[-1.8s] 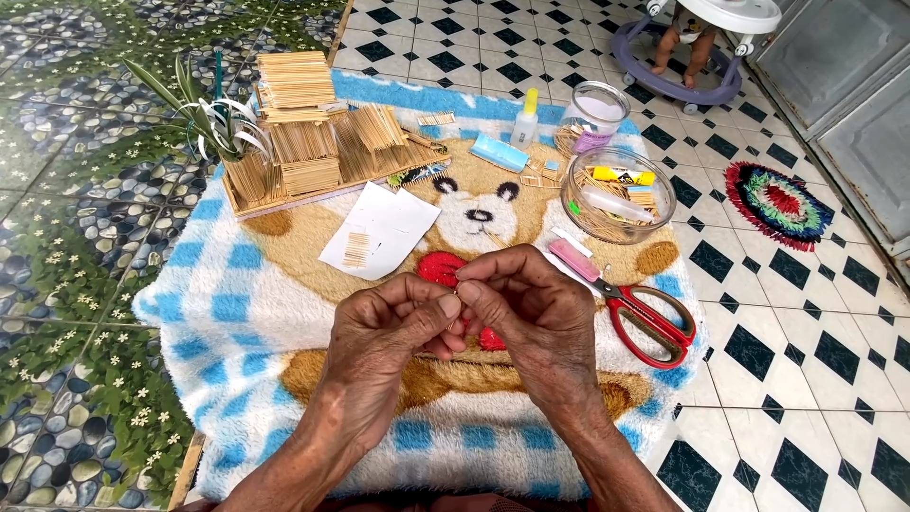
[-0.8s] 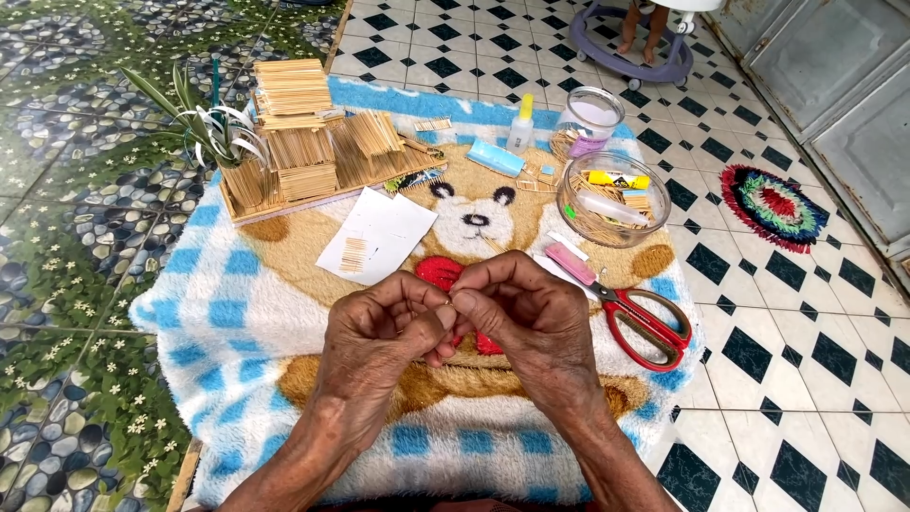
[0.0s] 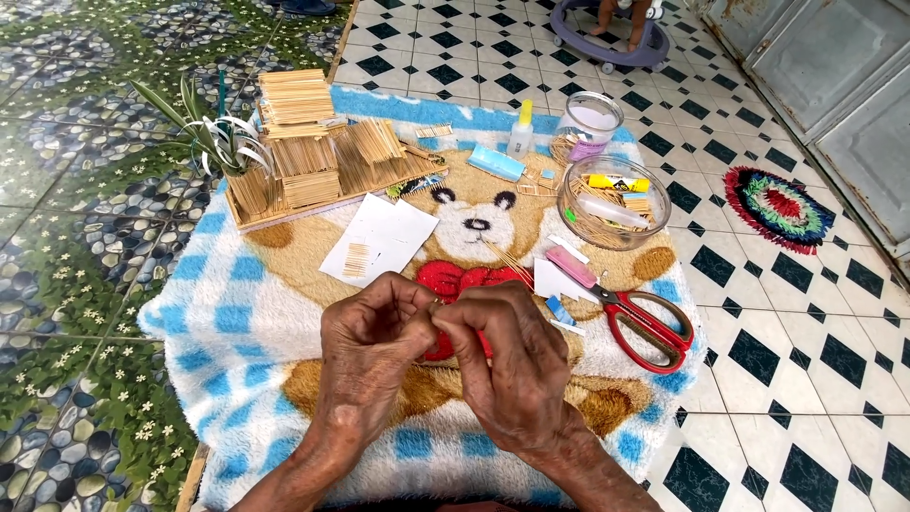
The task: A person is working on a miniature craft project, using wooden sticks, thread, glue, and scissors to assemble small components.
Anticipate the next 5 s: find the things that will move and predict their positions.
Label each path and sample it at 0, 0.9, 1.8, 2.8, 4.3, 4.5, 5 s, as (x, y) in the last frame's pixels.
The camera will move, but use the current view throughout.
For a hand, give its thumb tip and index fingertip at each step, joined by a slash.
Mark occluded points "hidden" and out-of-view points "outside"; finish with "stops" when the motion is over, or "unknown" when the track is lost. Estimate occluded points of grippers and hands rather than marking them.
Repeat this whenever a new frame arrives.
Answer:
small panel of short wooden sticks: (437, 302) (450, 297) (404, 282) (411, 269) (461, 301) stops
thin wooden toothpick: hidden hidden hidden hidden (495, 281) (484, 290) (470, 288)
left hand: (429, 326)/(434, 317) (446, 306)/(448, 306) (399, 295)/(409, 292) (406, 279)/(416, 286) (458, 308)/(464, 312) (456, 305)/(460, 313) (453, 305)/(456, 312)
right hand: (447, 317)/(451, 309) (468, 289)/(452, 293) (603, 134)/(595, 143) (537, 269)/(538, 271) (504, 271)/(511, 261) (492, 273)/(497, 264) (472, 276)/(482, 266)

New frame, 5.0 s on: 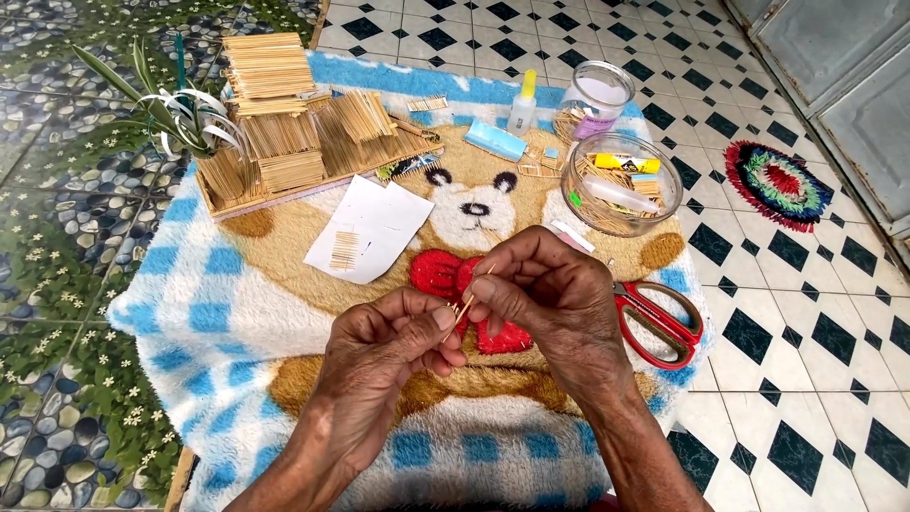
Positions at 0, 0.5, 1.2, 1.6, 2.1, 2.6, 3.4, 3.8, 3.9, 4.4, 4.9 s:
thin wooden toothpick: (471, 300) (472, 294) (469, 295) (470, 293) (470, 286) (465, 285) (439, 274) (402, 256) (401, 252) (393, 248) (403, 251)
red-handled scissors: (643, 313) (643, 313) (643, 313) (643, 313) (643, 313) (643, 313) (643, 313) (635, 308) (635, 305) (677, 329) (649, 351)
left hand: (451, 317)/(455, 323) (453, 318)/(459, 323) (453, 321)/(455, 321) (454, 322)/(458, 319) (451, 317)/(455, 321) (449, 315)/(455, 320) (432, 305)/(439, 308) (396, 293)/(399, 292) (397, 295)/(398, 293) (397, 287)/(402, 292) (399, 287)/(401, 281)
right hand: (474, 286)/(485, 274) (473, 284)/(483, 273) (473, 283)/(484, 273) (472, 283)/(484, 274) (463, 291)/(478, 273) (460, 288)/(476, 269) (534, 240)/(535, 215) (632, 313)/(648, 294) (638, 322)/(649, 299) (694, 342)/(685, 329) (651, 370)/(636, 344)

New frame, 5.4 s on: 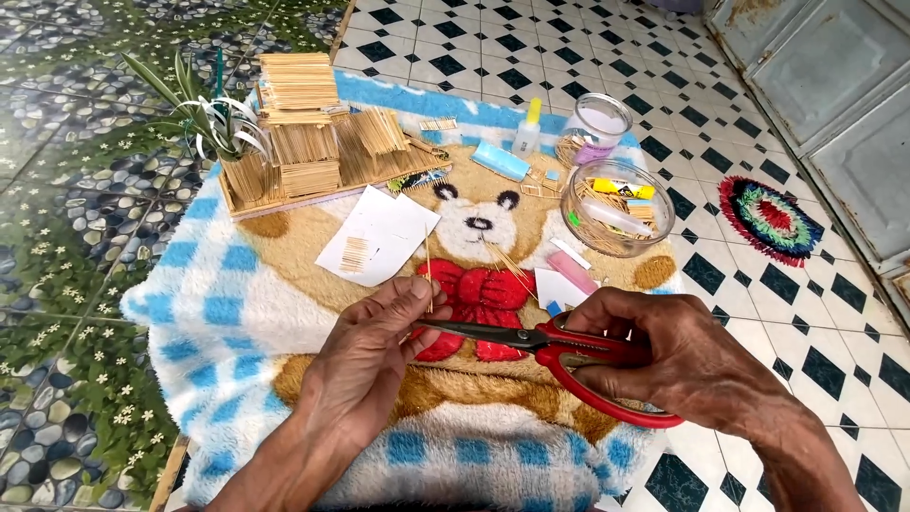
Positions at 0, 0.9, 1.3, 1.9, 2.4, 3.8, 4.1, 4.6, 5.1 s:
small panel of short wooden sticks: hidden hidden hidden hidden (480, 328) (459, 324) (463, 324) stops
thin wooden toothpick: (428, 266) (430, 274) (455, 294) (502, 316) (503, 312) (468, 325) (467, 326) (479, 326) (486, 322)
red-handled scissors: (566, 351) (612, 345) (599, 309) (621, 327) stops
left hand: (426, 289)/(425, 287) (426, 293)/(428, 293) (446, 317)/(453, 314) (480, 343)/(474, 341) (480, 340)/(476, 342) (449, 343)/(457, 342) (446, 348)/(458, 341) (469, 337)/(463, 340) (473, 336)/(468, 342)
right hand: (586, 375)/(565, 343) (622, 366)/(614, 341) (597, 330)/(616, 311) (507, 327)/(512, 311) (501, 316)/(510, 309) (482, 330)/(496, 326) (488, 339)/(492, 333) (483, 330)/(495, 322) (493, 313)/(498, 314)

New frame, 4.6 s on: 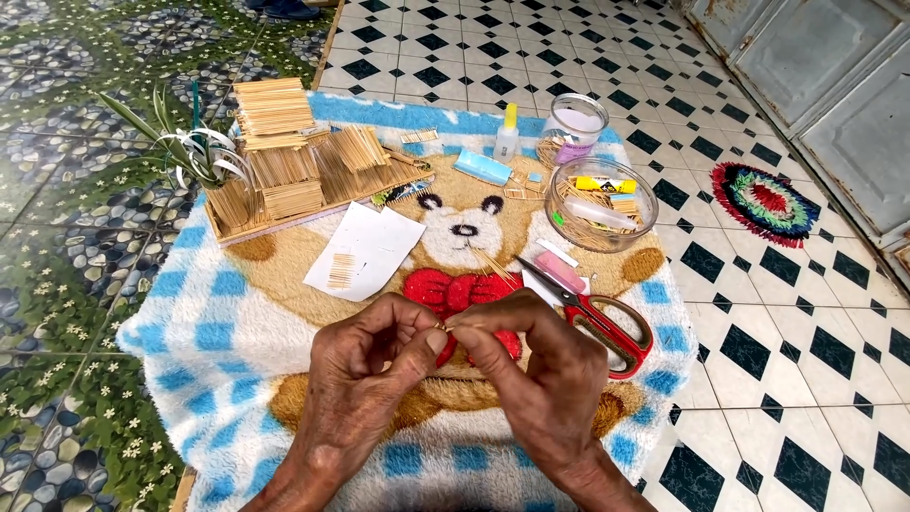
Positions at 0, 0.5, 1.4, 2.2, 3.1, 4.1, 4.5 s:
small panel of short wooden sticks: (442, 327) (437, 324) (426, 318) (453, 336) (449, 332) (441, 322) (426, 309)
thin wooden toothpick: (449, 329) (455, 324) (464, 310) (466, 331) (451, 331) (446, 315) (431, 306)
left hand: (442, 340)/(437, 344) (445, 339)/(441, 346) (427, 328)/(431, 339) (447, 345)/(452, 356) (445, 341)/(448, 353) (439, 333)/(441, 342) (426, 322)/(428, 324)
right hand: (452, 332)/(463, 324) (461, 315)/(467, 315) (464, 323)/(458, 310) (461, 348)/(470, 318) (455, 337)/(456, 321) (454, 329)/(447, 296) (405, 369)/(438, 274)

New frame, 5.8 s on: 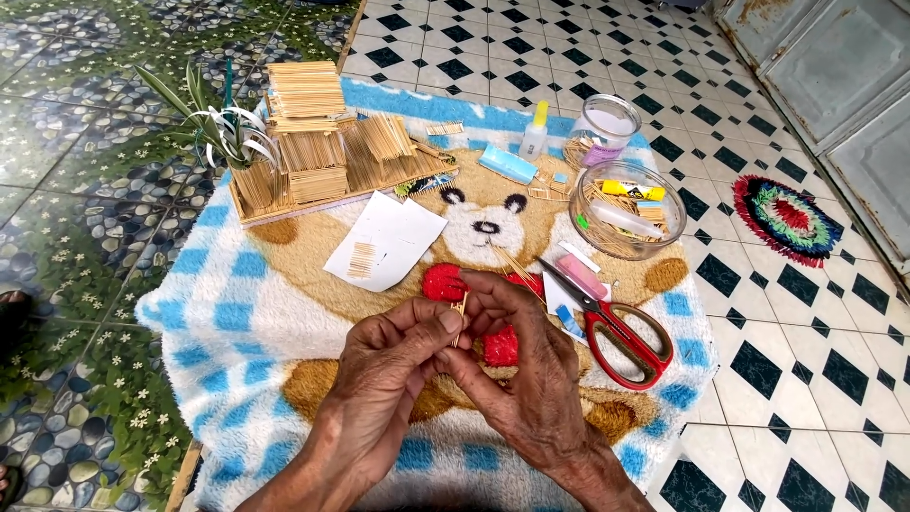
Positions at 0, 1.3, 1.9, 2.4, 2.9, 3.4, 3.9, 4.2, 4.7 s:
small panel of short wooden sticks: (458, 307) (474, 324) (473, 322) (469, 319) (477, 323) hidden hidden hidden hidden
thin wooden toothpick: (464, 303) (483, 320) (483, 317) (477, 315) (487, 320) (506, 349) (510, 362) (514, 371) hidden
red-handled scissors: (607, 324) (607, 324) (607, 324) (614, 318) (604, 374) (562, 376) (567, 385) (578, 395) (603, 390)
left hand: (459, 324)/(463, 323) (478, 340)/(474, 343) (472, 336)/(469, 338) (468, 332)/(470, 332) (473, 335)/(472, 333) (474, 369)/(488, 353) (474, 386)/(491, 367) (476, 398)/(495, 375) (494, 372)/(493, 365)
right hand: (448, 348)/(471, 278) (484, 328)/(490, 320) (570, 291)/(568, 272) (617, 340)/(629, 326) (578, 424)/(601, 355) (529, 452)/(558, 341) (526, 433)/(568, 364) (533, 442)/(577, 383) (554, 465)/(586, 375)

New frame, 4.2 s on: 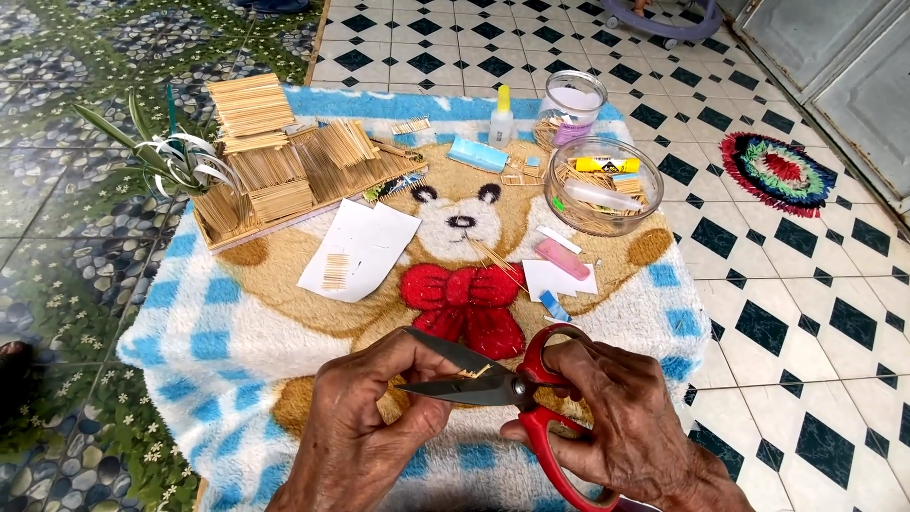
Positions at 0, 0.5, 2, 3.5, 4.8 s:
red-handled scissors: (530, 394) (557, 385) (671, 299) stops
pink sanding file: (562, 257) (562, 257) (543, 231) (490, 282) (482, 282)
left hand: (438, 406)/(455, 380) (451, 377)/(452, 369) (436, 343)/(434, 331) (421, 353)/(423, 344) (417, 343)/(420, 340)
right hand: (504, 442)/(544, 376) (528, 463)/(555, 365) (548, 251)/(551, 227) (504, 314)/(498, 278) (494, 312)/(489, 273)

